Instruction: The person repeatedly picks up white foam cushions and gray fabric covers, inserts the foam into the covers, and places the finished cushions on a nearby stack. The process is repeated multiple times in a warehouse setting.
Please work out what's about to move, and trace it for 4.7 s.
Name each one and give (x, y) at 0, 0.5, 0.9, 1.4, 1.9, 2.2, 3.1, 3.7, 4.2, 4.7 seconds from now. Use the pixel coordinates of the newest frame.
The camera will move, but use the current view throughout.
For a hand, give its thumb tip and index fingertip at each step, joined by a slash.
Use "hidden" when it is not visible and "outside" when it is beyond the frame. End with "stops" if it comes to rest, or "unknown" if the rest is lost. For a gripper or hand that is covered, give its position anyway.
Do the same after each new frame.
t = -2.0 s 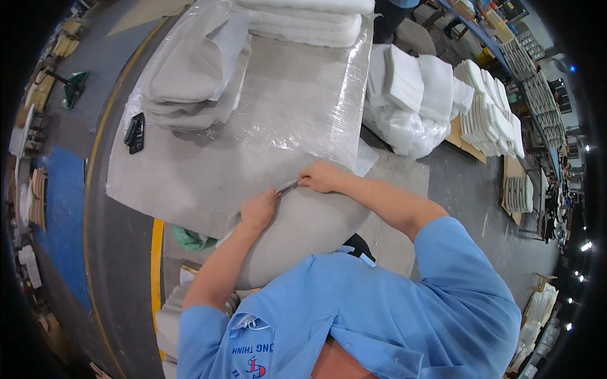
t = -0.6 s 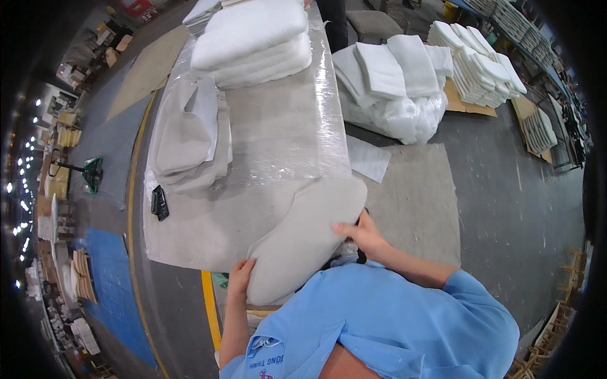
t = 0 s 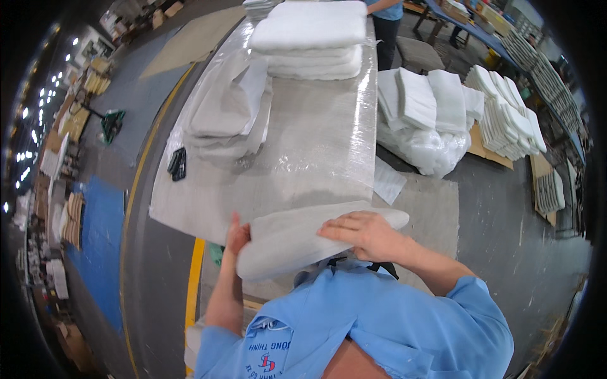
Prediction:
gray covered cushion: (313, 237) (329, 250) (328, 255) (329, 248) (304, 212) (317, 202) (309, 204) (339, 204) (343, 198) (336, 202)
left hand: (244, 212)/(268, 217) (294, 234)/(290, 237) (291, 231)/(288, 238) (267, 266)/(279, 274) (234, 166)/(242, 159) (260, 156)/(260, 142) (216, 202)/(236, 202) (335, 214)/(316, 185) (334, 124)/(333, 123) (333, 123)/(333, 124)
right hand: (349, 246)/(323, 232) (331, 221)/(331, 212) (319, 217)/(325, 215) (374, 210)/(381, 211) (363, 248)/(370, 227) (364, 246)/(371, 214) (372, 189)/(377, 165) (339, 133)/(333, 118) (339, 119)/(338, 117) (337, 123)/(334, 121)

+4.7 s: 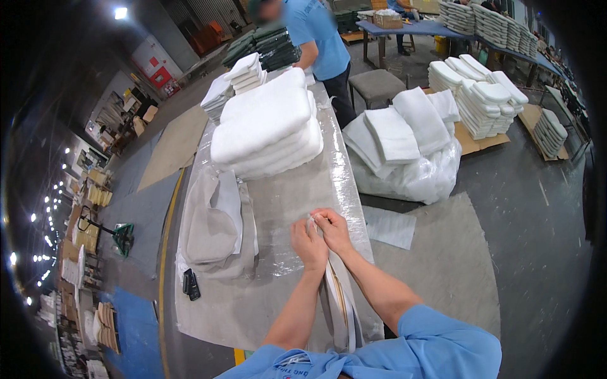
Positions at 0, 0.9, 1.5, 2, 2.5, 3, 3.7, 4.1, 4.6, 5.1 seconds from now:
gray covered cushion: (339, 294) (331, 283) (334, 273) (336, 279) (303, 284) (326, 296) (350, 292) (349, 296) (350, 288) (337, 292)
left hand: (309, 221)/(311, 221) (308, 206)/(320, 214) (300, 195)/(307, 188) (298, 191)/(300, 182) (221, 293)/(224, 286) (322, 347)/(323, 330) (344, 221)/(346, 213) (340, 220)/(340, 219) (335, 223)/(335, 223) (316, 225)/(316, 223)
right hand: (315, 216)/(312, 214) (310, 234)/(306, 232) (321, 166)/(308, 172) (305, 188)/(303, 180) (379, 252)/(356, 262) (330, 209)/(327, 205) (356, 220)/(356, 221) (348, 227)/(349, 228) (360, 197)/(351, 202) (317, 207)/(318, 223)

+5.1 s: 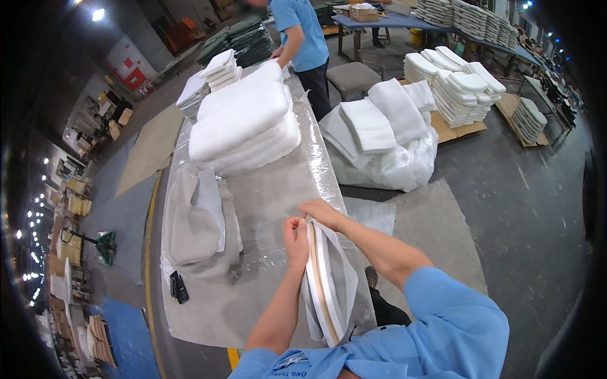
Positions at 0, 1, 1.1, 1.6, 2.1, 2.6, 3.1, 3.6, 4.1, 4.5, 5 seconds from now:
gray covered cushion: (325, 282) (319, 286) (316, 288) (336, 276) (325, 287) (332, 282) (343, 287) (355, 290) (352, 286) (341, 296) (335, 329)
left hand: (299, 217)/(299, 215) (303, 208)/(317, 208) (299, 214)/(313, 213) (297, 314)/(302, 311) (295, 336)/(283, 320) (316, 339)/(298, 319) (342, 267)/(345, 255) (342, 266)/(344, 253) (324, 342)/(327, 330) (320, 338)/(334, 322) (328, 363)/(327, 353)
right hand: (299, 200)/(301, 215) (291, 202)/(298, 186) (289, 213)/(295, 193) (339, 206)/(337, 208) (365, 216)/(351, 236) (374, 207)/(355, 218) (375, 251)/(368, 236) (362, 259)/(353, 253) (367, 189)/(360, 194) (336, 225)/(337, 220) (321, 255)/(321, 240)

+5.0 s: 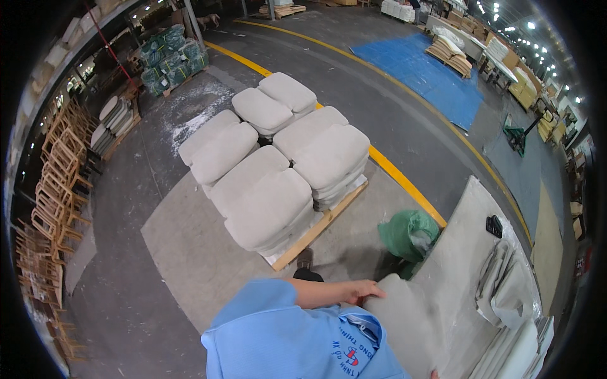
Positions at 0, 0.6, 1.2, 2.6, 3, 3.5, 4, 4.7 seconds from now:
gray covered cushion: (403, 327) (312, 178) (275, 178) (232, 132) stops
left hand: (388, 293)/(386, 292) (295, 198)/(302, 199) (228, 204)/(236, 197) (236, 136)/(239, 144) (258, 154)/(260, 159) (405, 261)/(408, 260) (401, 293)/(397, 281) (386, 284)/(384, 278)
right hand: (437, 360)/(434, 361) (333, 196)/(338, 187) (323, 126)/(318, 136) (383, 302)/(380, 311) (366, 263)/(368, 267) (431, 348)/(427, 345) outside unknown

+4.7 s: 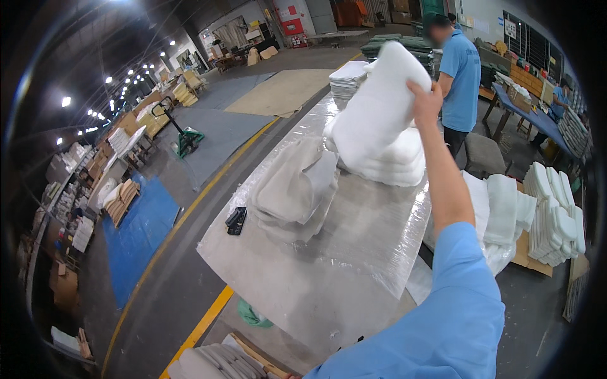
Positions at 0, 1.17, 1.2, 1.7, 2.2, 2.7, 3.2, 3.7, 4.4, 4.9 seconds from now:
white foam cushion: (381, 104) (352, 320) (352, 319) (353, 321) (355, 323) (348, 325) (349, 327) (371, 324) stops
gray fabric cover: (294, 182) (294, 182) (294, 182) (294, 182) (294, 182) (293, 181) (298, 231) (292, 265) (317, 288) (347, 314)
left hand: (301, 349)/(299, 347) (325, 359)/(311, 338) (328, 359)/(314, 339) (313, 359)/(302, 335) (342, 345)/(338, 323) (338, 346)/(337, 324) (336, 348)/(340, 326) (280, 278)/(280, 260) (287, 298)/(294, 271) (306, 337)/(313, 327)
right hand: (406, 79)/(420, 79) (385, 308)/(367, 295) (386, 309)/(368, 296) (388, 313)/(370, 302) (340, 274)/(332, 265) (288, 187)/(295, 184) (302, 199)/(295, 205) (324, 246)/(302, 248) (335, 247)/(319, 224) (395, 252)/(395, 244)

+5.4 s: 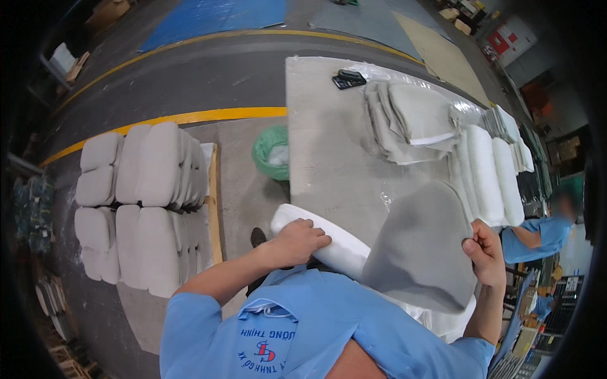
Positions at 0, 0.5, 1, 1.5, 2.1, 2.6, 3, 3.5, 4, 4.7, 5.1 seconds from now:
white foam cushion: (341, 250) (295, 232) (295, 232) (295, 232) (295, 232) (295, 232) (295, 232) (342, 262) (378, 284) (382, 288) (359, 273)
gray fabric cover: (424, 248) (426, 250) (417, 260) (418, 297) (372, 280) (357, 276) (309, 250) (325, 238) (348, 230) (364, 232) (367, 233)
left hand: (307, 251)/(324, 239) (361, 218)/(379, 229) (359, 236)/(376, 250) (371, 256)/(382, 259) (334, 245)/(334, 248) (315, 252)/(332, 254) (263, 227)/(276, 228) (274, 227)/(273, 218) (273, 224)/(281, 211) (274, 221)/(280, 217) (273, 218)/(281, 211)
right hand: (464, 241)/(465, 242) (468, 268)/(466, 258) (476, 266)/(478, 260) (473, 341)/(469, 333) (337, 248)/(337, 256) (327, 245)/(333, 251) (279, 229)/(282, 224) (303, 195)/(304, 194) (408, 250)/(409, 251) (416, 252)/(419, 252) (420, 253)/(422, 251)

